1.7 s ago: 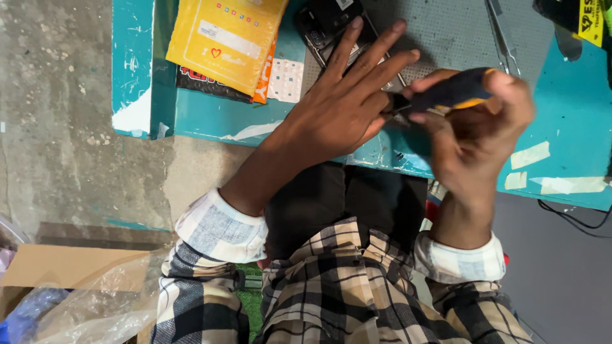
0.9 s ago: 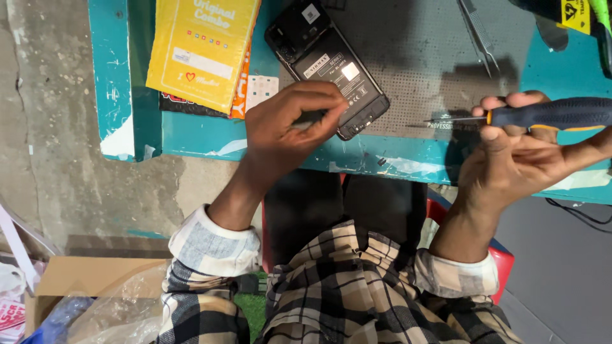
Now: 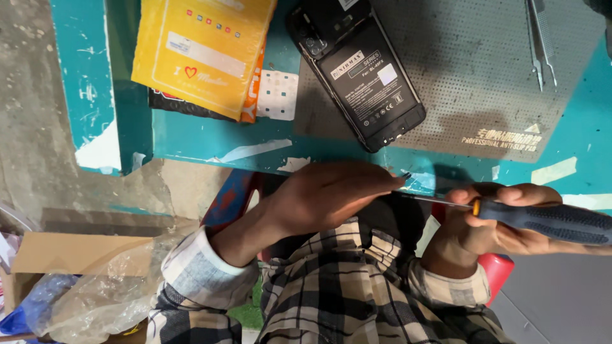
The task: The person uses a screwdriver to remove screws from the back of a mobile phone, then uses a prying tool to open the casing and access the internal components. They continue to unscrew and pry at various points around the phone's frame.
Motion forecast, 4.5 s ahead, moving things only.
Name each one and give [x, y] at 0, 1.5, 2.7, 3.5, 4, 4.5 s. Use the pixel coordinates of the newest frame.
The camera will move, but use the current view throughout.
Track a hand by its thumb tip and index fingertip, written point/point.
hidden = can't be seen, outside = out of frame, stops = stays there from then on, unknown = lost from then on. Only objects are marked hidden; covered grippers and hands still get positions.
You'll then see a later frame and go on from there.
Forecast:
dark blue and orange screwdriver: [521, 216] [516, 228] [511, 191] [464, 163] [455, 152] [438, 145]
left hand: [381, 196]/[395, 182] [389, 202]/[398, 186] [379, 165]/[388, 143] [352, 142]/[369, 108] [351, 142]/[353, 99] [346, 138]/[348, 83]
right hand: [511, 223]/[517, 190] [532, 238]/[497, 204] [474, 171]/[591, 223] [440, 145]/[542, 195] [428, 142]/[529, 177] [405, 136]/[494, 155]

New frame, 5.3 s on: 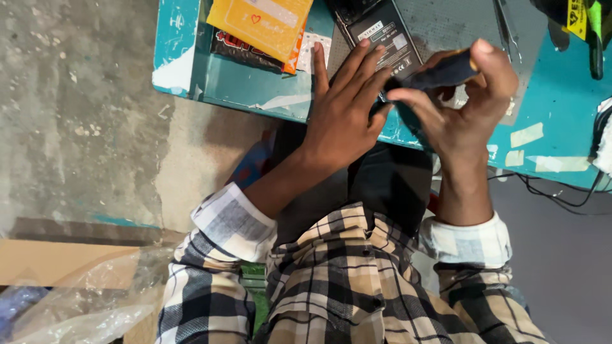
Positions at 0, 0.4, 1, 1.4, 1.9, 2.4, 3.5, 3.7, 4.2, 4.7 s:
dark blue and orange screwdriver: [438, 75] [440, 75] [432, 76] [432, 75] [398, 83] [389, 82] [395, 81] [395, 79] [407, 77] [410, 82]
left hand: [386, 107]/[385, 71] [386, 106]/[383, 68] [381, 111]/[382, 70] [380, 110]/[380, 72] [373, 105]/[375, 72] [362, 102]/[371, 82] [367, 103]/[369, 94] [362, 106]/[367, 94] [368, 101]/[372, 91] [368, 106]/[369, 94]
right hand: [394, 92]/[479, 47] [397, 91]/[476, 48] [398, 102]/[464, 59] [392, 100]/[462, 62] [387, 101]/[415, 66] [387, 97]/[412, 68] [369, 98]/[409, 69] [360, 88]/[417, 54] [395, 89]/[435, 64] [383, 97]/[426, 71]

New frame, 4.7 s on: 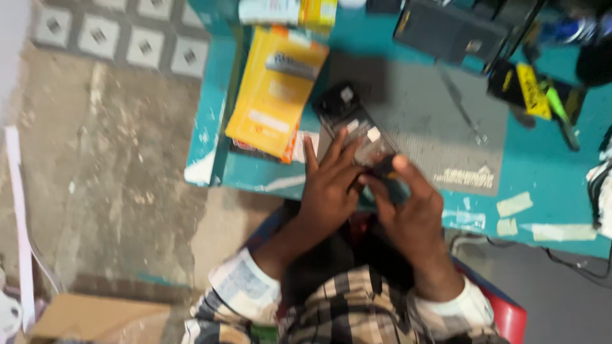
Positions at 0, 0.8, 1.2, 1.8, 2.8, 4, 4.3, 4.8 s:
dark blue and orange screwdriver: [384, 167] [440, 155] [399, 173] [400, 177] [394, 169] [482, 167] [476, 177] [455, 175]
left hand: [362, 181]/[361, 172] [382, 196]/[367, 158] [378, 193]/[370, 163] [361, 178]/[369, 172] [367, 175]/[364, 168] [368, 175]/[363, 169] [425, 213]/[420, 204] outside
right hand: [368, 178]/[391, 162] [416, 171]/[482, 148] [391, 182]/[420, 168] [380, 191]/[408, 174] [381, 176]/[395, 153] [463, 175]/[534, 160] [460, 189]/[524, 174] [436, 185]/[489, 161]

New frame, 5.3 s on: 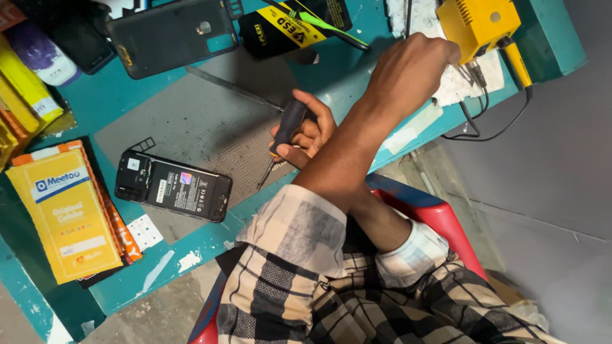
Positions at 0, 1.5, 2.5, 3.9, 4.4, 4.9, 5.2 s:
left hand: [428, 65]/[457, 52] [439, 44]/[441, 49] [440, 47]/[441, 52] [450, 46]/[453, 45] unknown

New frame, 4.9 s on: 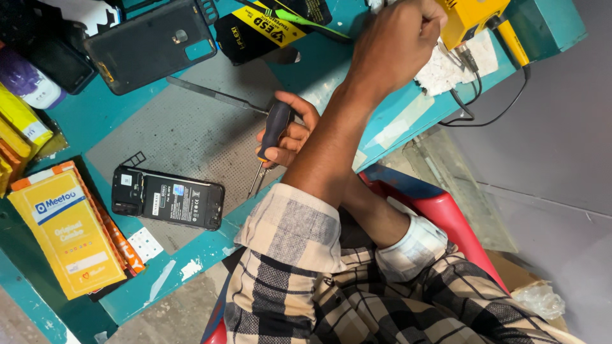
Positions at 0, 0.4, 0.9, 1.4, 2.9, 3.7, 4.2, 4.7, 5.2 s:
left hand: outside/[452, 5] outside/[449, 8] [429, 24]/[427, 27] [425, 39]/[425, 39] [440, 23]/[431, 19] [448, 24]/[452, 4] [427, 32]/[447, 8] [429, 29]/[444, 16] [425, 30]/[442, 18]

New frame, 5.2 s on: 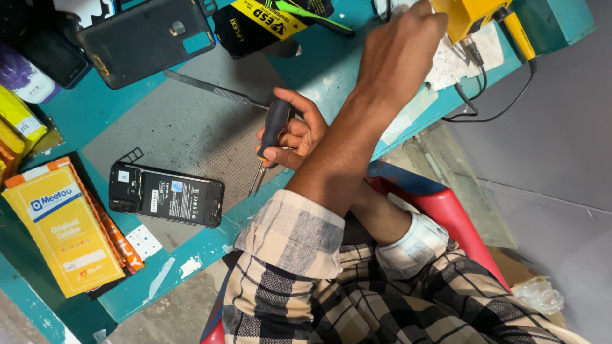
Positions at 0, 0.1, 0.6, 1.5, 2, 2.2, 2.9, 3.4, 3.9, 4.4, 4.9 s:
dark blue and orange screwdriver: [273, 131] [273, 131] [274, 130] [285, 129] [291, 120] [291, 119] [298, 111] [269, 129] [302, 155] [294, 164] [275, 166]
left hand: [430, 22]/[448, 10] [430, 24]/[446, 10] [446, 40]/[451, 38] [286, 197]/[254, 178] [263, 212]/[184, 202] [265, 215]/[181, 212] [212, 205]/[187, 172] [211, 198]/[184, 183] [223, 207]/[191, 199] [223, 206]/[198, 208] [218, 210]/[206, 188]
right hand: [268, 153]/[282, 92] [268, 153]/[282, 92] [268, 152]/[283, 90] [281, 154]/[292, 84] [287, 142]/[298, 74] [287, 140]/[301, 77] [292, 127]/[314, 63] [259, 152]/[314, 86] [286, 169]/[360, 123] [275, 175]/[339, 142] [260, 173]/[307, 153]

